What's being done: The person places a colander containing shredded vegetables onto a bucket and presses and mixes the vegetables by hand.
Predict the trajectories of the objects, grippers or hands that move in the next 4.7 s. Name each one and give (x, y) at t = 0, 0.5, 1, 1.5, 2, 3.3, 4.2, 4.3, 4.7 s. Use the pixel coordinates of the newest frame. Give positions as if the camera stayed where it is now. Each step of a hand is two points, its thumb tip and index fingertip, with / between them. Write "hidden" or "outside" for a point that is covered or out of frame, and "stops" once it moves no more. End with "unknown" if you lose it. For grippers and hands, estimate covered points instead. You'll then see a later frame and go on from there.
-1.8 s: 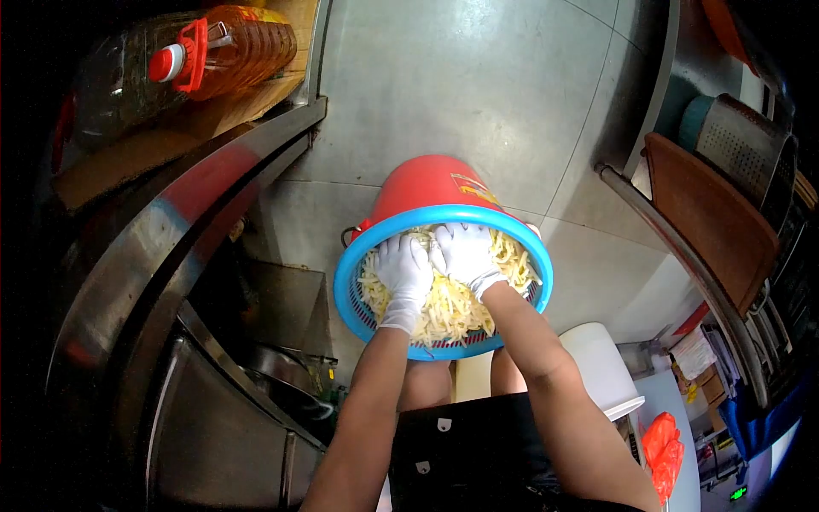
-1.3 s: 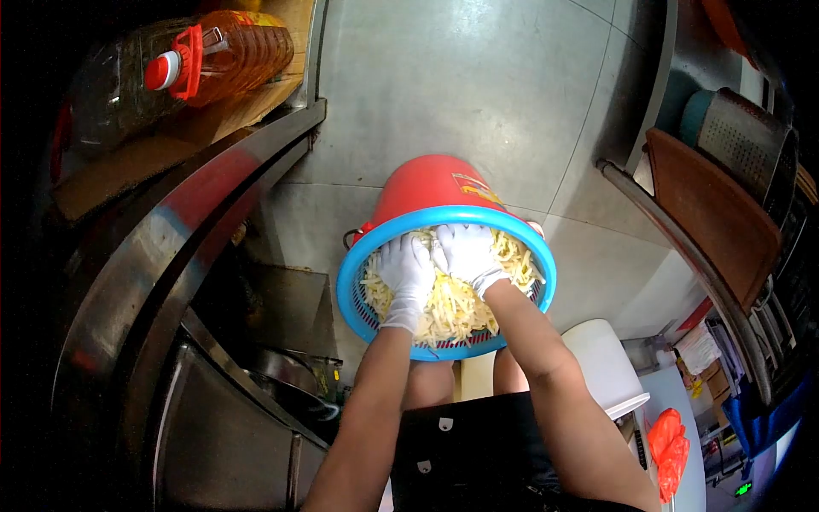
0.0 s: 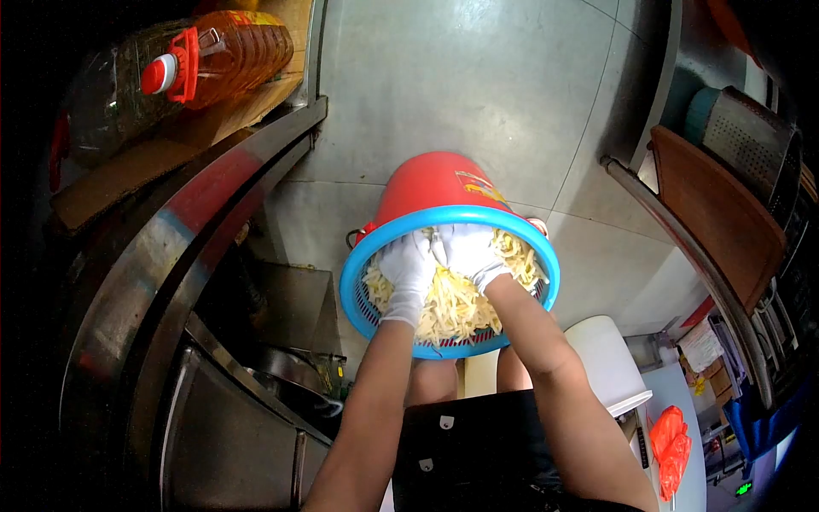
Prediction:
blue plastic colander: (449, 283) (449, 283) (449, 283) (450, 289) (449, 287) (496, 286) (492, 278) (493, 281) (490, 272)
shredded pale yellow vegetables: (450, 287) (449, 285) (450, 283) (446, 301) (457, 292) (503, 286) (501, 283) (500, 284) (498, 269)
left hand: (428, 234)/(414, 229) (428, 233)/(414, 229) (420, 231)/(410, 232) (407, 246)/(399, 236) (405, 265)/(400, 256) (455, 267)/(448, 240) (503, 270)/(491, 241) (513, 290)/(497, 257) (500, 279)/(490, 256)
right hand: (437, 239)/(441, 224) (435, 239)/(439, 222) (431, 237)/(441, 231) (440, 256)/(446, 242) (485, 313)/(508, 286) (532, 223)/(518, 214) (502, 277)/(504, 236) (504, 291)/(509, 247) (499, 284)/(504, 253)

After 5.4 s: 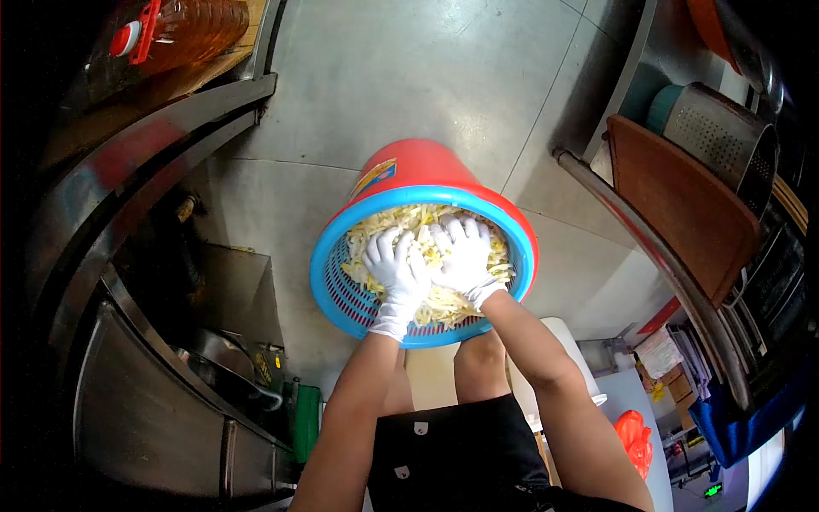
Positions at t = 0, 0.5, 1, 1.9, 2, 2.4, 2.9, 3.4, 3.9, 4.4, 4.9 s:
shredded pale yellow vegetables: (429, 262) (426, 262) (427, 268) (428, 276) (428, 276) (428, 277) (427, 276) (427, 276) (420, 302) (428, 283) (420, 286)
left hand: (422, 250)/(410, 234) (419, 243)/(407, 228) (416, 244)/(408, 230) (416, 240)/(405, 231) (416, 240)/(405, 230) (417, 239)/(403, 228) (415, 235)/(402, 225) (413, 234)/(402, 224) (382, 262)/(367, 240) (387, 234)/(377, 215) (428, 294)/(398, 259)
right hand: (426, 259)/(433, 229) (427, 256)/(432, 223) (424, 252)/(433, 223) (425, 248)/(436, 222) (425, 248)/(437, 223) (426, 248)/(437, 220) (423, 247)/(434, 215) (423, 243)/(434, 216) (386, 282)/(373, 256) (397, 230)/(412, 204) (425, 288)/(426, 251)

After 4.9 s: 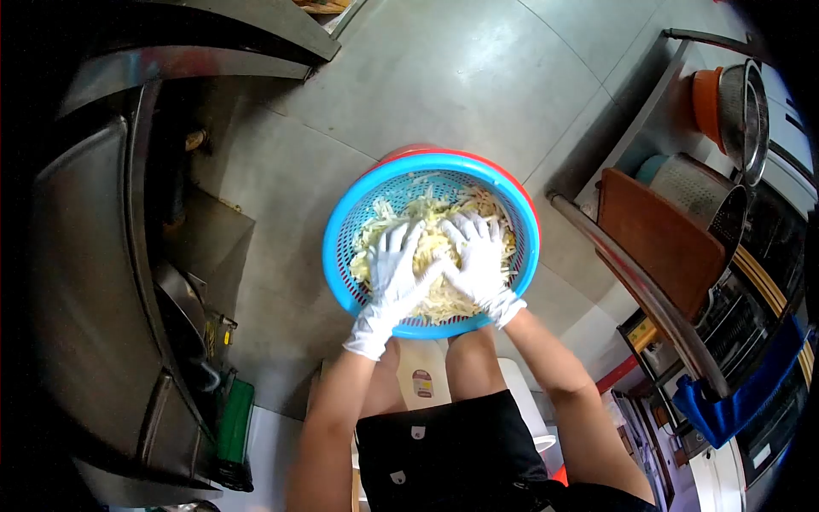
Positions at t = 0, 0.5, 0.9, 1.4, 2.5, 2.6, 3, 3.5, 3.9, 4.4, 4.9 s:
shredded pale yellow vegetables: (433, 253) (434, 240) (433, 235) (434, 241) (436, 252) (436, 252) (439, 257) stops
left hand: (441, 262)/(419, 223) (426, 255)/(415, 237) (419, 238)/(408, 224) (416, 231)/(403, 220) (411, 224)/(401, 218) (411, 224)/(402, 216) (408, 222)/(401, 218) (409, 220)/(404, 219) (407, 216)/(402, 221) (403, 211)/(399, 217) (402, 210)/(397, 214)
right hand: (437, 257)/(445, 223) (435, 262)/(444, 238) (434, 247)/(440, 222) (431, 239)/(439, 219) (431, 231)/(441, 217) (433, 229)/(442, 216) (435, 227)/(445, 219) (437, 228)/(446, 217) (438, 224)/(447, 214) (437, 215)/(445, 204) (434, 215)/(441, 203)

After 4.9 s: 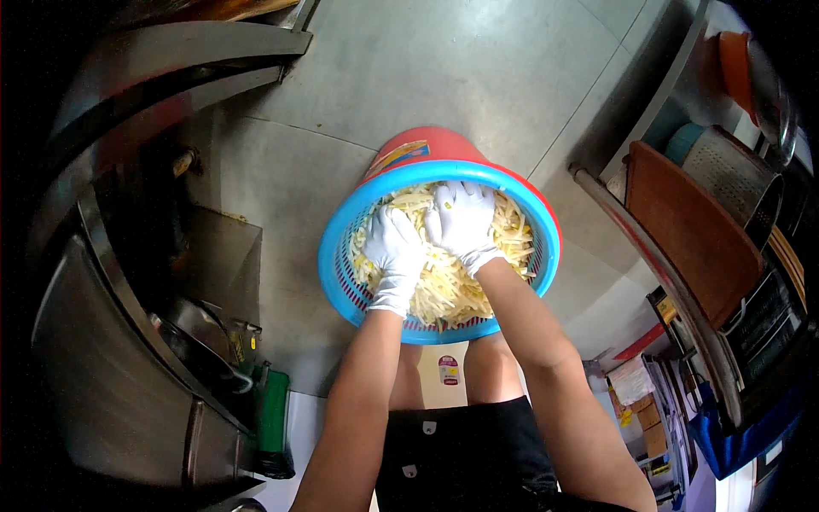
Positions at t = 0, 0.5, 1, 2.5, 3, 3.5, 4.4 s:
left hand: (397, 208)/(395, 212) (396, 220)/(387, 194) (422, 225)/(420, 210) (431, 222)/(418, 214) (424, 212)/(417, 213) (419, 203)/(414, 199) (419, 202)/(410, 201)
right hand: (432, 210)/(439, 196) (401, 227)/(394, 193) (422, 219)/(435, 211) (440, 226)/(447, 211) (439, 221)/(445, 209) (437, 219)/(439, 201) (434, 207)/(437, 196)

